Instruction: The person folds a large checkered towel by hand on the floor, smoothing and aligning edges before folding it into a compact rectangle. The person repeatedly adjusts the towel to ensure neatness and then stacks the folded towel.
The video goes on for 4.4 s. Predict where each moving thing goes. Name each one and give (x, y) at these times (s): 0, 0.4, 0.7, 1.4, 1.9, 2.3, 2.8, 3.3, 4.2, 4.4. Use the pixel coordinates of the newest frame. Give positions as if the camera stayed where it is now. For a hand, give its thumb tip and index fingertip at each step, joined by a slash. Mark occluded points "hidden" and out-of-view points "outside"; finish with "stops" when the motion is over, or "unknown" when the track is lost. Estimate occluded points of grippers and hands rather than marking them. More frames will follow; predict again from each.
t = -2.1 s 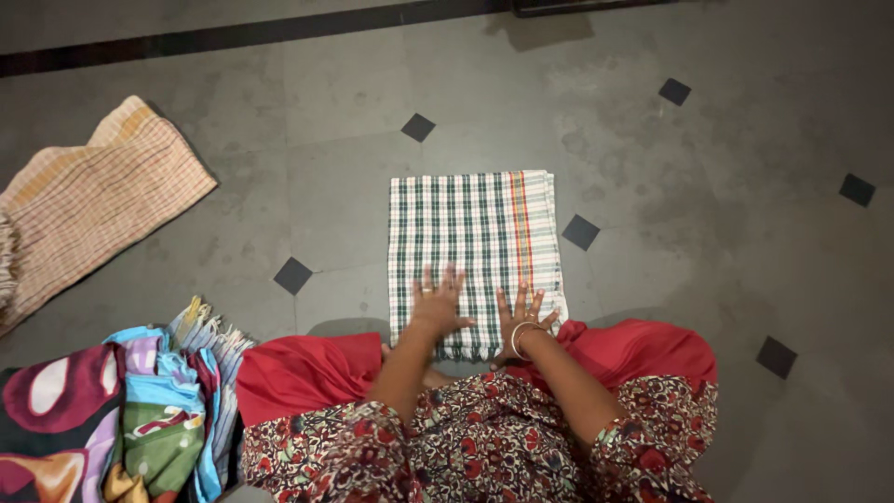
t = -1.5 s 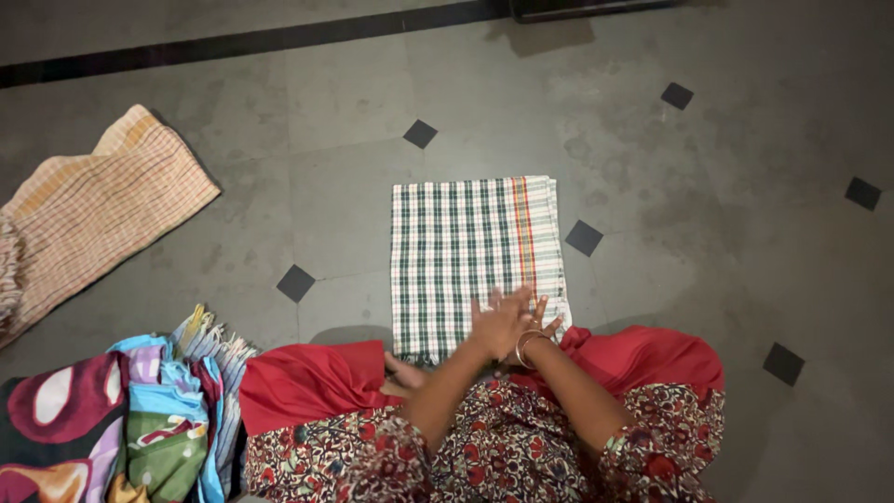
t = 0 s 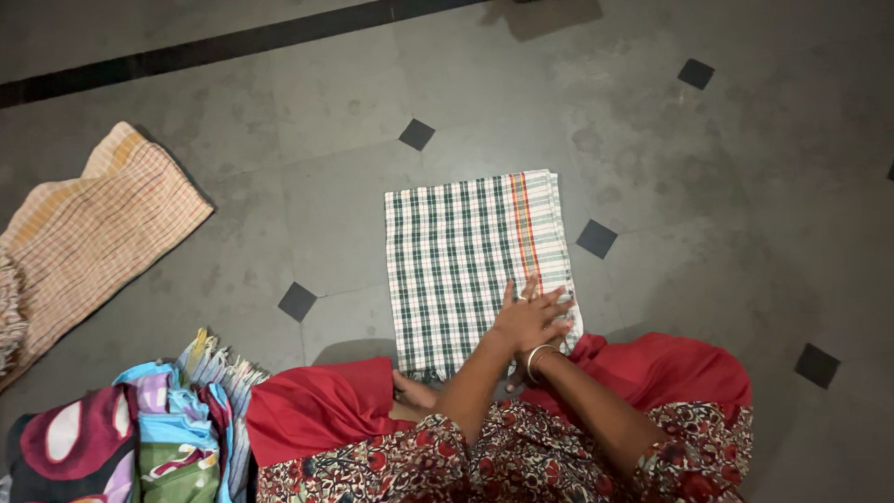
left hand: (568, 330)/(571, 301) (449, 254)/(435, 225) (561, 302)/(563, 275) (501, 248)/(491, 216) (456, 218)/(441, 188) (524, 308)/(522, 277) (433, 313)/(406, 279) (464, 386)/(459, 338) (435, 392)/(414, 328) (448, 404)/(415, 321)
right hand: (512, 386)/(512, 304) (507, 387)/(509, 297) (510, 389)/(504, 310) (502, 386)/(504, 300) (501, 391)/(504, 302) (504, 393)/(502, 310) (504, 404)/(502, 309) (484, 387)/(473, 367) (555, 340)/(561, 315) (467, 372)/(461, 360)

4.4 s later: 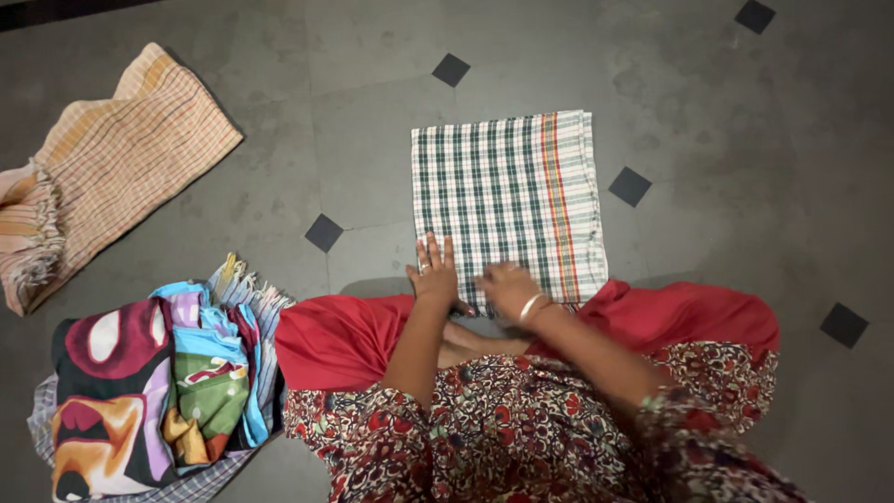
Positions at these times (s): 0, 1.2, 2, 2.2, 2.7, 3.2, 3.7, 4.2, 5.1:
left hand: (472, 315)/(445, 236) (478, 285)/(441, 234) (481, 284)/(442, 237) (479, 285)/(442, 237) (479, 286)/(441, 237) (479, 287)/(440, 239) (481, 288)/(443, 238) (487, 291)/(446, 239) (474, 323)/(492, 301)
right hand: (493, 286)/(487, 276) (558, 172)/(566, 151) (555, 148)/(557, 126) (470, 211)/(465, 185) (544, 138)/(549, 113) (465, 247)/(461, 220) (508, 238)/(508, 214) (572, 217)/(586, 186) (518, 307)/(505, 288)

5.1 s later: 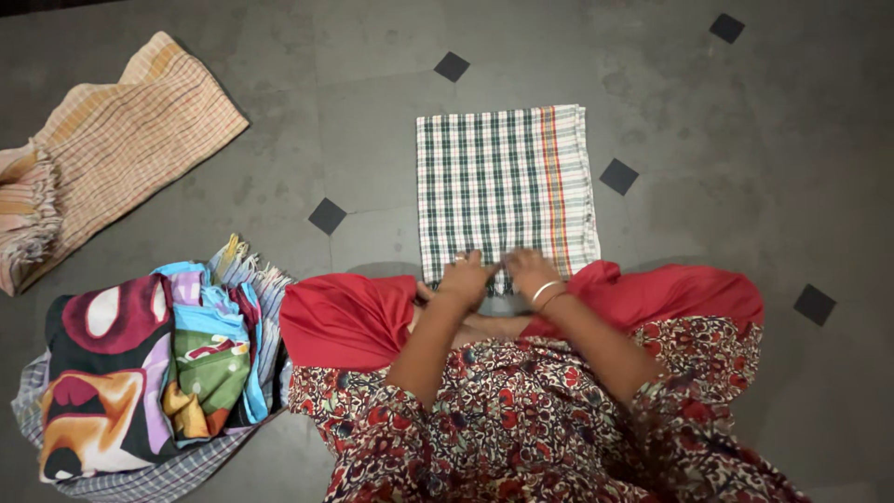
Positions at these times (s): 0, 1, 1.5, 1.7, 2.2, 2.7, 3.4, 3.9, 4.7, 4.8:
left hand: (477, 284)/(494, 264) (461, 231)/(445, 203) (468, 210)/(451, 182) (489, 215)/(476, 182) (490, 196)/(469, 167) (500, 195)/(487, 166) (491, 157)/(468, 125) (450, 126)/(429, 96) (481, 219)/(465, 184) (505, 244)/(490, 205)
right hand: (518, 274)/(506, 257) (562, 214)/(578, 185) (549, 196)/(560, 168) (528, 199)/(533, 170) (551, 157)/(572, 128) (519, 132)/(534, 102) (577, 139)/(590, 110) (554, 102)/(570, 69) (524, 217)/(523, 189) (499, 240)/(492, 210)

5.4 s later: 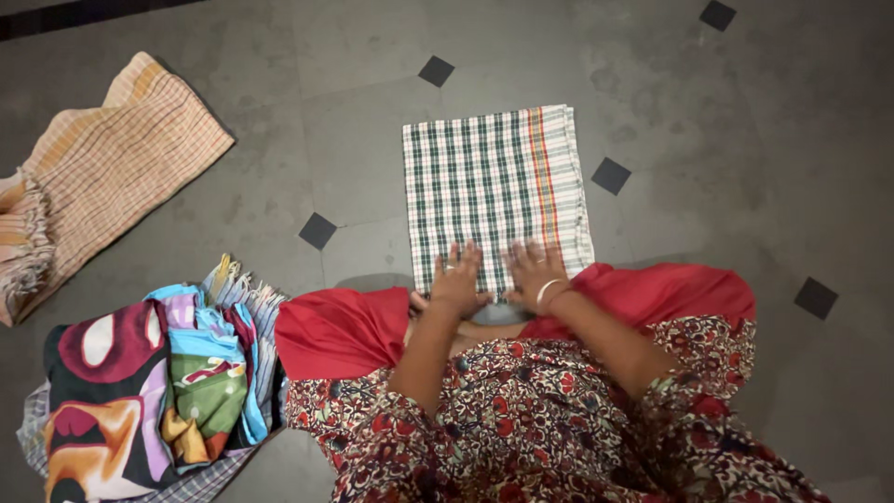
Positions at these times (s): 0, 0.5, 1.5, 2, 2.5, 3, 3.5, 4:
green and white checkered towel: (496, 205) (496, 205) (478, 138) (490, 210) (480, 200) stops
left hand: (491, 296)/(474, 245) (471, 273)/(424, 238) (505, 197)/(515, 176) (465, 289)/(484, 280) (459, 291)/(465, 270) (464, 281)/(445, 244) (466, 288)/(435, 222) (467, 285)/(437, 223)
right hand: (505, 293)/(504, 252) (545, 270)/(559, 226) (570, 207)/(577, 186) (523, 262)/(533, 224) (484, 286)/(476, 256) (468, 279)/(458, 249) (482, 233)/(480, 226) (519, 157)/(530, 128)

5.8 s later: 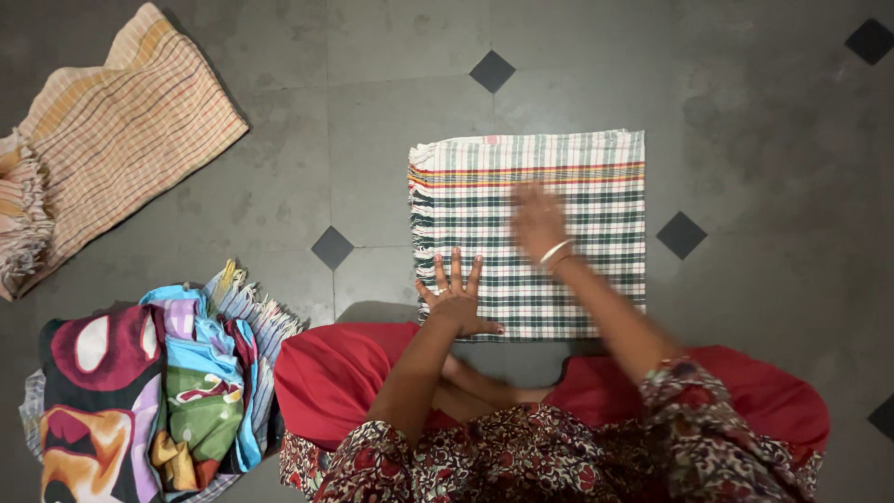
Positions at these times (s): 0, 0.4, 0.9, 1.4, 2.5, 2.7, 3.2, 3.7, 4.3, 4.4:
left hand: (502, 334)/(477, 259) (502, 335)/(478, 257) (505, 333)/(479, 256) (503, 337)/(480, 256) (491, 350)/(474, 308) (464, 325)/(452, 302) (497, 300)/(507, 299) (565, 326)/(562, 288) (588, 312)/(598, 280) (561, 281)/(569, 250)
right hand: (529, 219)/(524, 198) (520, 202)/(529, 166) (454, 202)/(468, 166) (577, 232)/(599, 198) (555, 352)/(548, 313) (615, 336)/(615, 301) (572, 342)/(584, 344) (581, 363)/(613, 277) stops

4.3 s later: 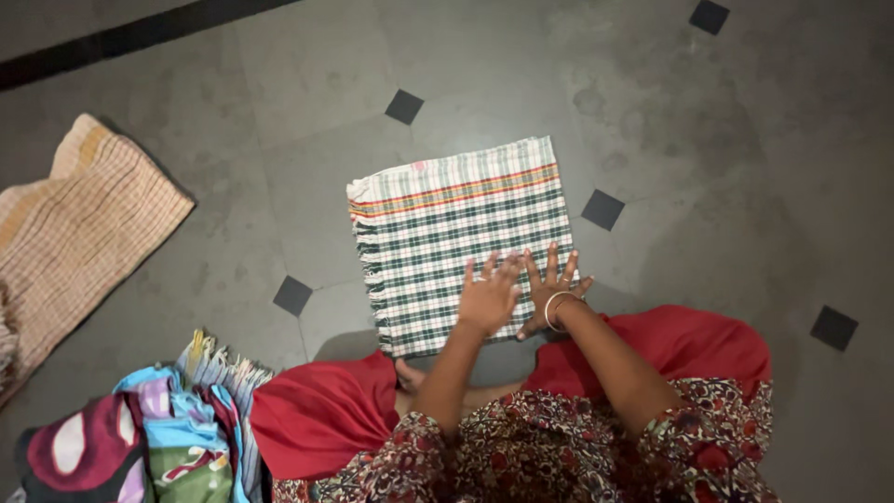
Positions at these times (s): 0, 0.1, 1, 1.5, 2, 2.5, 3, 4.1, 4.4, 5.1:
left hand: (516, 289)/(520, 258) (488, 267)/(489, 237) (430, 207)/(420, 178) (493, 225)/(503, 197) (534, 248)/(544, 222) (510, 180)/(506, 149) (541, 194)/(557, 172) (455, 292)/(438, 261) (453, 309)/(438, 279) (473, 346)/(450, 292)
right hand: (519, 337)/(529, 251) (519, 336)/(530, 249) (519, 333)/(533, 245) (518, 335)/(533, 248) (519, 335)/(538, 251) (513, 332)/(530, 245) (509, 336)/(527, 251) (499, 324)/(520, 246) (474, 308)/(492, 267) (465, 322)/(475, 282)

